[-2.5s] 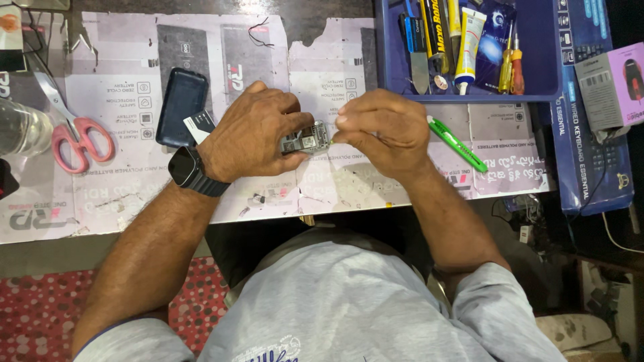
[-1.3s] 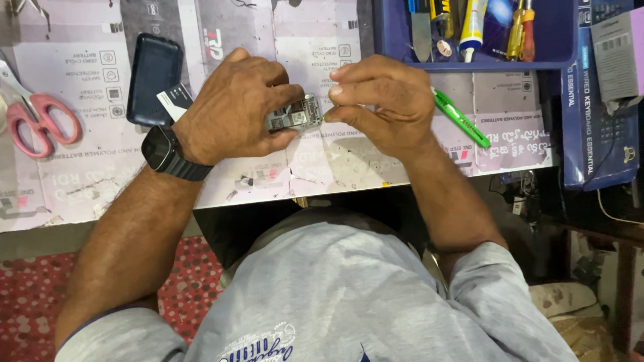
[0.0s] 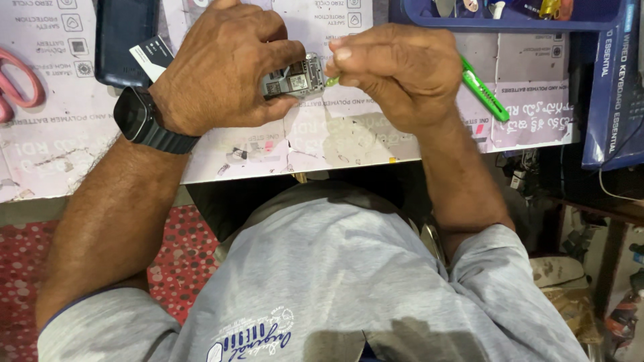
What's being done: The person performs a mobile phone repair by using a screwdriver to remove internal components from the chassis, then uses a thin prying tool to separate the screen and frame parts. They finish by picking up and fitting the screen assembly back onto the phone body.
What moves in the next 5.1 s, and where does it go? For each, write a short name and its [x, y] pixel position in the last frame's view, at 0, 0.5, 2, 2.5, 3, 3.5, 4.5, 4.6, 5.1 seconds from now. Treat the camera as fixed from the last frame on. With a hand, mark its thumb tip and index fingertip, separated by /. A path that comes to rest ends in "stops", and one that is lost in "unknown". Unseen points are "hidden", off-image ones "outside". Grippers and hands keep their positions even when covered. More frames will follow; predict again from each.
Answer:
small translucent green screwdriver: [333, 80] [334, 80] [335, 84] [337, 85] [336, 82] [336, 81] [348, 75] [344, 81] [346, 81]
left hand: [291, 103]/[299, 56] [293, 102]/[297, 57] [293, 108]/[301, 40] [293, 106]/[291, 61] [292, 108]/[290, 61] [292, 109]/[295, 60] stops
right hand: [334, 77]/[338, 56] [335, 79]/[344, 57] [338, 94]/[348, 69] [342, 88]/[349, 70] [339, 81]/[343, 58] [339, 78]/[339, 59] [345, 81]/[353, 51] [345, 91]/[353, 64] [343, 104]/[347, 84]

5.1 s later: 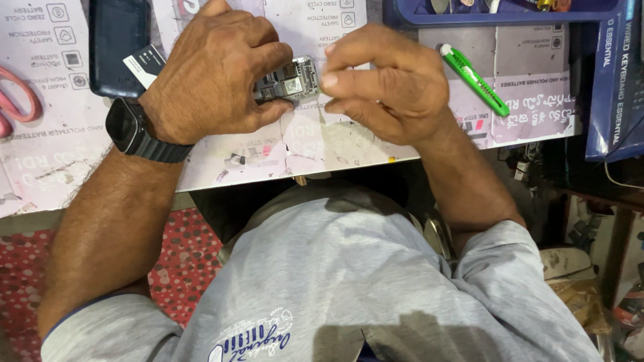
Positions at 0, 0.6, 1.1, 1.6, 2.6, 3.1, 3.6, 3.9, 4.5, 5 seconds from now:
opened mobile phone body: [284, 82] [285, 82] [286, 82] [284, 82] [285, 82] [284, 84] [300, 83] [341, 107] [284, 117] [288, 92]
small translucent green screwdriver: [332, 82] [334, 82] [336, 79] [338, 78] [347, 75] [348, 77] [366, 51] [368, 86] [357, 74] [341, 39]
left hand: [285, 110]/[287, 60] [288, 109]/[288, 59] [290, 108]/[286, 60] [287, 109]/[287, 59] [285, 110]/[286, 60] [289, 111]/[285, 62] [316, 96]/[312, 68] [346, 108]/[341, 105] [287, 141]/[294, 101] [284, 116]/[296, 78]
right hand: [331, 105]/[332, 85] [338, 79]/[338, 62] [339, 77]/[337, 59] [342, 75]/[344, 54] [351, 74]/[357, 51] [357, 72]/[364, 49] [382, 33]/[398, 12] [376, 75]/[384, 56] [355, 73]/[361, 51] [352, 26]/[376, 4]

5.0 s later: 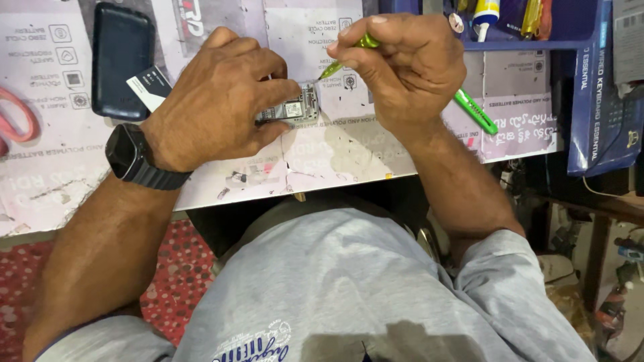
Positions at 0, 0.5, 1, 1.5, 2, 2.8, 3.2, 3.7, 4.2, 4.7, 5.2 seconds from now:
small translucent green screwdriver: [342, 60] [345, 60] [351, 60] [353, 61] [353, 60] [347, 62] [346, 62] [342, 62] [343, 61] [337, 60] [326, 68]
left hand: [283, 132]/[295, 95] [281, 127]/[300, 93] [279, 124]/[299, 97] [278, 120]/[299, 97] [275, 122]/[295, 95] [278, 123]/[296, 94] stops
right hand: [353, 48]/[377, 28] [352, 57]/[377, 34] [363, 56]/[394, 32] [365, 55]/[396, 33] [361, 55]/[392, 30] [357, 56]/[384, 34] [350, 59]/[375, 36] [347, 59]/[370, 36] [347, 57]/[367, 37] [321, 69]/[343, 43] [308, 74]/[321, 56]

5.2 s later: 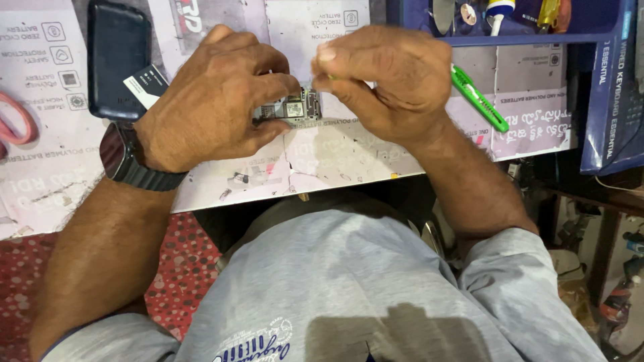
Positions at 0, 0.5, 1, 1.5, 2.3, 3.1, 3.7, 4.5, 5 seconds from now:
small translucent green screwdriver: [332, 75] [335, 58] [324, 61] [319, 81] [327, 85] [325, 83] [324, 83] [323, 84] [318, 85]
left hand: [285, 128]/[295, 90] [284, 131]/[292, 92] [282, 130]/[290, 92] [280, 127]/[281, 90] [284, 132]/[286, 95] [285, 127]/[288, 93] [285, 128]/[286, 93] [279, 131]/[279, 96] [277, 129]/[277, 94]
right hand: [314, 81]/[327, 63] [309, 77]/[326, 39] [309, 49]/[324, 43] [345, 73]/[358, 62] [363, 72]/[374, 67] [337, 73]/[342, 62] [336, 88]/[333, 72] [336, 83]/[354, 70] [347, 87]/[353, 70]

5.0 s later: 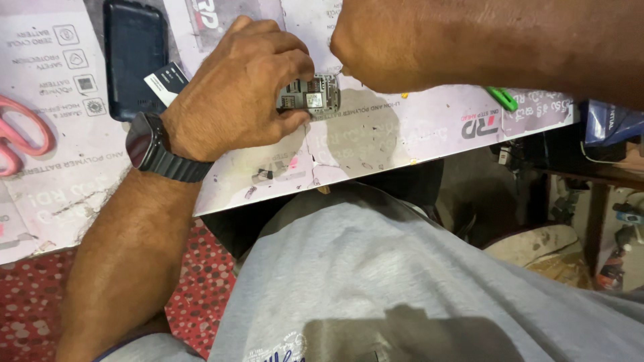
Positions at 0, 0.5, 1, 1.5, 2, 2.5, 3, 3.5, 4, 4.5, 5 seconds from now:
right hand: [369, 72]/[373, 56] [399, 76]/[391, 55] [374, 72]/[356, 53] [362, 70]/[366, 46] [351, 66]/[366, 46] [348, 59]/[371, 40] [349, 59]/[384, 44] [355, 69]/[385, 50] [410, 84]/[432, 61] [415, 85]/[426, 59] [401, 73]/[401, 45]

